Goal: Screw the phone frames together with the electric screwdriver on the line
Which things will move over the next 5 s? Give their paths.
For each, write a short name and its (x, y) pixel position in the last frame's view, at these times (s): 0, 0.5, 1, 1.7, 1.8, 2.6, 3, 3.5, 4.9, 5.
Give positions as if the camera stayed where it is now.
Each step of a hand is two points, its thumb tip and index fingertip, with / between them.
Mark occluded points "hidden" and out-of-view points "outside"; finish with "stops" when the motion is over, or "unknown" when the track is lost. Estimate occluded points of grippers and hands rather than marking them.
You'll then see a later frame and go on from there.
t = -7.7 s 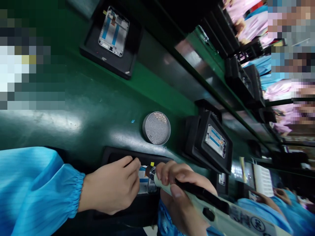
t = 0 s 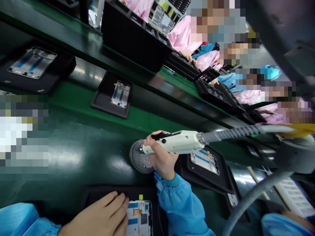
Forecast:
white electric screwdriver: (173, 143) (219, 168) outside outside outside outside hidden outside outside outside
phone frame with blue strips: (128, 220) (127, 223) (128, 219) (130, 222) (130, 222) outside outside outside (103, 198) (103, 191)
black tray: (122, 210) (122, 210) (122, 210) (122, 210) (122, 210) (122, 210) (122, 210) (122, 210) (104, 206) (108, 196)
left hand: (120, 229)/(128, 216) outside/(128, 213) outside/(128, 213) outside/(128, 215) outside/(127, 215) outside outside outside (125, 186)/(119, 184) (122, 186)/(113, 184)
right hand: (150, 140)/(155, 135) (171, 154)/(176, 146) (153, 225)/(156, 211) (144, 221)/(147, 216) (143, 221)/(146, 216) (273, 201)/(291, 197) (313, 220)/(291, 198) (300, 210)/(284, 191) (264, 190)/(272, 179) (265, 185)/(271, 176)

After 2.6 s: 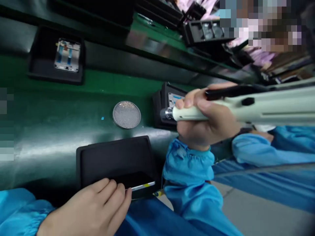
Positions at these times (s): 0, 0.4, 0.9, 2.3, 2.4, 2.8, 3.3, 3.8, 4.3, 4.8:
white electric screwdriver: (251, 108) (287, 107) (282, 102) (240, 102) (236, 100) (284, 106) (273, 106) outside outside (239, 103)
phone frame with blue strips: (129, 184) (121, 182) (117, 181) (104, 162) (103, 158) (91, 93) (100, 65) (94, 64) stops
black tray: (116, 167) (116, 167) (116, 167) (105, 165) (107, 158) (94, 96) (101, 70) (97, 68) stops
phone frame with blue strips: (176, 101) (176, 101) (176, 101) (176, 101) (176, 101) (176, 101) (176, 101) (186, 101) (172, 109) (116, 174)
black tray: (172, 102) (172, 102) (172, 102) (172, 102) (172, 102) (172, 102) (172, 102) (186, 103) (174, 114) (121, 170)
left hand: (118, 211)/(131, 194) (115, 203)/(131, 193) (119, 198)/(136, 189) (113, 143)/(109, 144) (110, 144)/(104, 146) (86, 82)/(81, 82) (116, 67)/(111, 58) (164, 118)/(163, 111) (129, 137)/(129, 135) (115, 188)/(112, 177)
right hand: (199, 98)/(212, 90) (216, 95)/(213, 91) (211, 94)/(209, 89) (198, 95)/(206, 85) (201, 92)/(207, 85) (240, 92)/(247, 87) (235, 92)/(240, 87) (295, 95)/(302, 93) outside (187, 100)/(196, 93)

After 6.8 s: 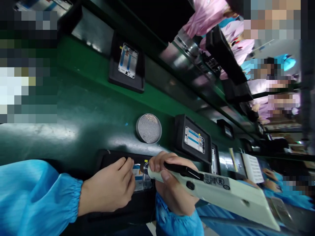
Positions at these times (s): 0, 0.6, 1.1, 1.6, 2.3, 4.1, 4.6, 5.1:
white electric screwdriver: (207, 188) (197, 189) (237, 183) outside outside hidden hidden outside
phone frame with blue strips: (132, 178) (132, 178) (136, 179) (147, 188) (143, 204) (116, 157) (134, 80) (149, 73)
black tray: (127, 184) (127, 184) (127, 184) (127, 184) (127, 184) (118, 153) (136, 87) (148, 78)
left hand: (132, 193)/(134, 172) (133, 194)/(135, 173) (130, 184)/(132, 172) (134, 192)/(140, 183) (145, 230)/(149, 211) (121, 155)/(118, 150) (145, 82)/(141, 75) (171, 93)/(169, 84)
right hand: (164, 171)/(170, 161) (157, 171)/(161, 167) (183, 163)/(192, 154) outside outside unknown

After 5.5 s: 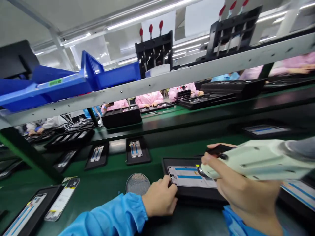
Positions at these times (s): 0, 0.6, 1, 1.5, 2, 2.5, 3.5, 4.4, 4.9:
white electric screwdriver: (249, 161) (190, 165) (166, 167) (140, 166) (140, 165) (139, 165) (122, 211) (122, 213) (121, 215)
phone frame with blue strips: (192, 177) outside outside outside outside outside outside outside outside
black tray: (194, 180) outside outside stops
left hand: (179, 200)/(176, 190) outside unknown

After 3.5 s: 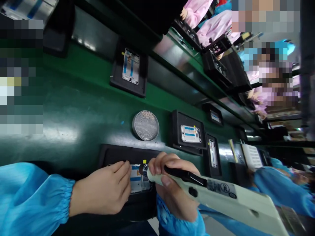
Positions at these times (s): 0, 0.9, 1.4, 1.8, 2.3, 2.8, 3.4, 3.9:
white electric screwdriver: (209, 191) (199, 188) (196, 189) (203, 185) outside outside outside outside
phone frame with blue strips: (131, 179) (129, 179) (129, 179) (130, 180) (177, 230) outside outside outside
left hand: (131, 194)/(131, 178) (130, 192)/(130, 181) (131, 193)/(131, 181) (127, 196)/(132, 174) (135, 227)/(148, 210) (131, 224)/(143, 211) (131, 221)/(148, 211) (137, 221)/(154, 210)
right hand: (163, 176)/(170, 166) (156, 175)/(163, 163) (154, 172)/(160, 166) (164, 168)/(171, 160) (308, 170)/outside outside outside outside

